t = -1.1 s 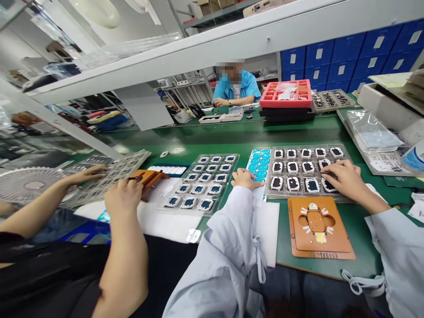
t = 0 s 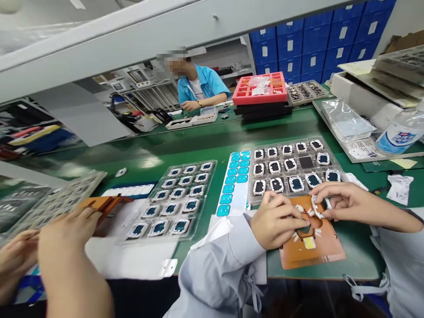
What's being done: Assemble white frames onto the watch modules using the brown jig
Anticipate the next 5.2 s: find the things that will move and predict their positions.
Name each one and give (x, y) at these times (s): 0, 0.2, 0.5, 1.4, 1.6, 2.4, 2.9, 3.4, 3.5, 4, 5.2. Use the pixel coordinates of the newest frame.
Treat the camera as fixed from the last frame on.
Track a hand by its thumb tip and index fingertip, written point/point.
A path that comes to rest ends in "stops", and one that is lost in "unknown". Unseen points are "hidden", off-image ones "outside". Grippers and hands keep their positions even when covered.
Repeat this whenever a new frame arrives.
white watch frame: (318, 207) (318, 208) (319, 208) (315, 208) (315, 209) (305, 223) (304, 223) (304, 224) (305, 224) (306, 218) (327, 200)
blue adhesive sticker: (304, 227) (306, 227) (305, 225) (306, 226) (305, 228) (304, 225) (304, 225) (304, 225) (305, 225) (306, 218) (324, 199)
left hand: (297, 223)/(310, 225) (298, 222)/(309, 225) (299, 221)/(308, 219) (299, 222)/(306, 221) (299, 223)/(309, 221) (293, 222)/(294, 216) (309, 240)/(300, 212) (309, 246)/(299, 215) (307, 249)/(301, 212) (312, 246)/(295, 221) (245, 177)/(237, 171)
right hand: (321, 214)/(315, 207) (320, 216)/(314, 204) (327, 220)/(325, 207) (324, 218)/(323, 216) (325, 218)/(323, 215) (314, 231)/(305, 223) (311, 236)/(308, 225) (313, 233)/(311, 227) (312, 234)/(308, 223) (313, 230)/(314, 215) (338, 206)/(318, 189)

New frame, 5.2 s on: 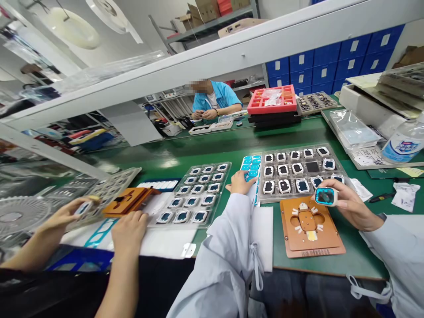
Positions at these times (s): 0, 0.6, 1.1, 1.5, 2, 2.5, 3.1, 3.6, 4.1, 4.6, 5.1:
white watch frame: (326, 196) (314, 168) stops
white watch frame: (297, 168) (297, 168) (297, 168) (299, 166) (314, 179) (313, 200) (314, 201) (305, 213) (306, 215) (312, 208) (315, 201)
blue adhesive sticker: hidden hidden hidden hidden (306, 213) (308, 221) (308, 221) (306, 219) (306, 219) (311, 212) (314, 203)
left hand: (255, 178)/(249, 172) (255, 183)/(247, 181) (256, 184)/(246, 181) (252, 183)/(249, 177) (301, 218)/(309, 222) (312, 239)/(312, 226) (311, 239)/(309, 225) (317, 237)/(301, 208) (314, 240)/(300, 212) (313, 226)/(311, 197) (260, 175)/(260, 175)
right hand: (335, 202)/(320, 188) (318, 174)/(313, 167) (304, 174)/(299, 171) (302, 174)/(298, 175) (315, 182)/(308, 179) (319, 216)/(316, 216) (321, 213)/(317, 206) (311, 228)/(310, 218) (312, 230)/(312, 221) (312, 227)/(313, 205) (321, 211)/(317, 196)

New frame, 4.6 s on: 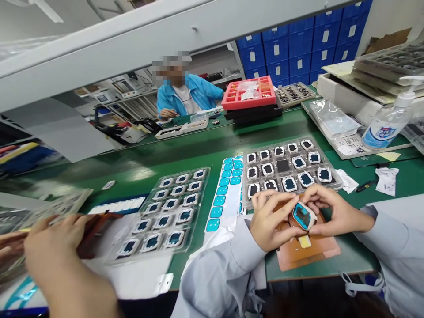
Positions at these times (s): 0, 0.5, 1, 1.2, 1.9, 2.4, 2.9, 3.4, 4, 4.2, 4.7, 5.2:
white watch frame: (303, 216) (306, 206) (306, 209) (306, 209) (296, 162) (283, 166) stops
white watch frame: (306, 144) (306, 144) (306, 144) (306, 144) (306, 144) (306, 144) (307, 144) (296, 182) (305, 202) (313, 214) (309, 217) (307, 217)
blue adhesive sticker: (302, 216) (305, 206) (305, 208) (306, 208) hidden hidden hidden hidden hidden hidden hidden hidden
blue adhesive sticker: hidden hidden hidden hidden hidden (294, 215) (299, 216) (299, 227) stops
left hand: (306, 232)/(301, 200) (243, 179)/(243, 179) (239, 180)/(233, 179) (240, 181)/(232, 181) (236, 181)/(239, 174) (288, 223)/(303, 230) (296, 225)/(302, 224) (307, 251)/(302, 231) (304, 261)/(305, 230) (302, 265)/(304, 231) (304, 267)/(304, 233) (304, 262)/(300, 233)
right hand: (305, 234)/(304, 207) (314, 216)/(307, 196) (314, 219)/(306, 200) (317, 218)/(307, 198) (297, 162)/(291, 160) (312, 155)/(304, 150) (314, 151)/(305, 147) (305, 185)/(297, 178) (307, 203)/(310, 196) (306, 212)/(314, 202) (316, 220)/(313, 210) (317, 233)/(305, 215)

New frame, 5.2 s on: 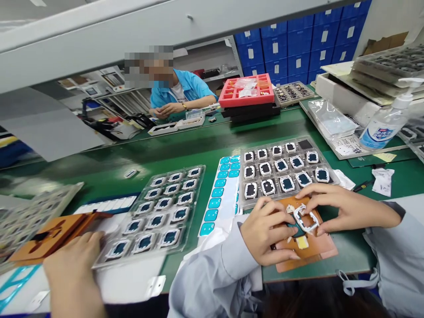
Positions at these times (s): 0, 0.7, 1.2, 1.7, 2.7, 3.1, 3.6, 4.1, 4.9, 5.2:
white watch frame: (306, 219) (296, 225) (295, 225) (295, 226) (300, 218) (310, 216) (314, 211) (312, 210) (314, 211) (315, 209)
white wiping cloth: (210, 242) (210, 242) (210, 242) (210, 242) (210, 242) (210, 242) (210, 242) (219, 281) (211, 289) (211, 289)
blue adhesive sticker: (297, 229) (296, 226) (296, 226) (296, 226) (296, 215) (304, 211) (309, 205) stops
left hand: (301, 264)/(298, 234) (302, 249)/(287, 211) (307, 251)/(290, 217) (302, 247)/(289, 217) (288, 217)/(288, 207) (256, 175)/(257, 181) (227, 183)/(216, 184) (211, 289)/(208, 274) (206, 237)/(207, 221) (216, 209)/(214, 203)
right hand: (314, 235)/(303, 216) (304, 236)/(298, 222) (302, 240)/(298, 224) (302, 239)/(304, 227) (299, 230)/(294, 202) (310, 223)/(297, 194) (314, 215)/(302, 192) (312, 214)/(299, 192) (315, 215)/(301, 192) (316, 212)/(301, 190)

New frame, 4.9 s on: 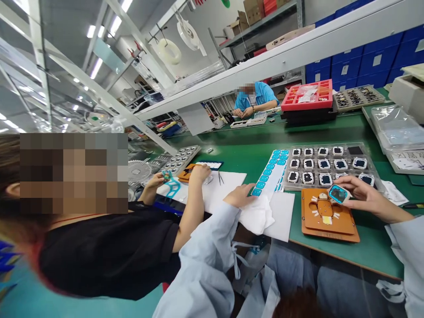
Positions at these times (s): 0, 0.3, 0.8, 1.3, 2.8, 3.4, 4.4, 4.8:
white watch frame: (339, 193) (340, 192) (347, 185) (360, 149) (347, 146) stops
sheet of blue stickers: (270, 174) (273, 172) (274, 151) (280, 156) (288, 163) (285, 163) (272, 163) (272, 163)
blue adhesive sticker: (338, 193) (338, 192) (347, 187) hidden hidden hidden hidden hidden
blue adhesive sticker: hidden hidden hidden hidden (303, 178) (315, 194) (323, 208) (321, 207)
left hand: (255, 197)/(256, 189) (264, 183)/(262, 179) (269, 154)/(267, 153) (277, 160)/(275, 155) (302, 182)/(305, 172) (285, 170)/(286, 172) (301, 184)/(302, 180) (305, 185)/(309, 183)
right hand: (341, 202)/(334, 186) (343, 200)/(335, 184) (351, 192)/(343, 177) (360, 154)/(358, 145) (306, 179)/(301, 175) (320, 187)/(315, 193) (333, 199)/(324, 209) (331, 209)/(321, 215)

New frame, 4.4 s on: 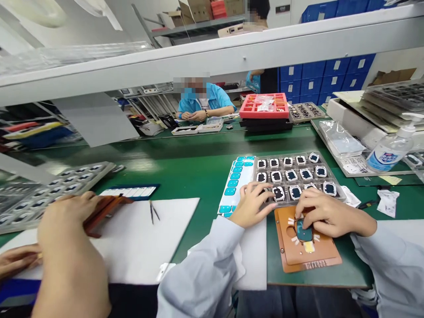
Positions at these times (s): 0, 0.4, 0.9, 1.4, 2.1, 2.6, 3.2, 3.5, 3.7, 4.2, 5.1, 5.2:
white watch frame: (278, 193) (278, 193) (277, 193) (289, 200) (308, 210) (311, 211) (304, 228) (303, 229) (303, 229) (302, 229) (301, 219) (301, 217)
blue adhesive sticker: (304, 231) (302, 230) (302, 231) (303, 230) (304, 233) (304, 232) (304, 228) (304, 228) (304, 228) (303, 229) (302, 219) (302, 217)
left hand: (275, 203)/(274, 197) (279, 205)/(282, 200) (278, 203)/(281, 202) (284, 211)/(291, 210) (303, 259)/(307, 239) (302, 259)/(306, 239) (301, 253)/(298, 220) (307, 255)/(301, 217) (309, 253)/(301, 217) (307, 247)/(299, 224) (299, 224)/(300, 207) (303, 230)/(300, 205)
right hand: (314, 218)/(306, 233) (315, 233)/(305, 242) (315, 232)/(310, 243) (303, 213)/(298, 217) (310, 208)/(313, 215) (318, 223)/(309, 209) (314, 233)/(303, 227) (312, 236)/(306, 229) (313, 236)/(307, 228) (314, 236)/(311, 233) (308, 215)/(306, 212) (308, 211)/(307, 209)

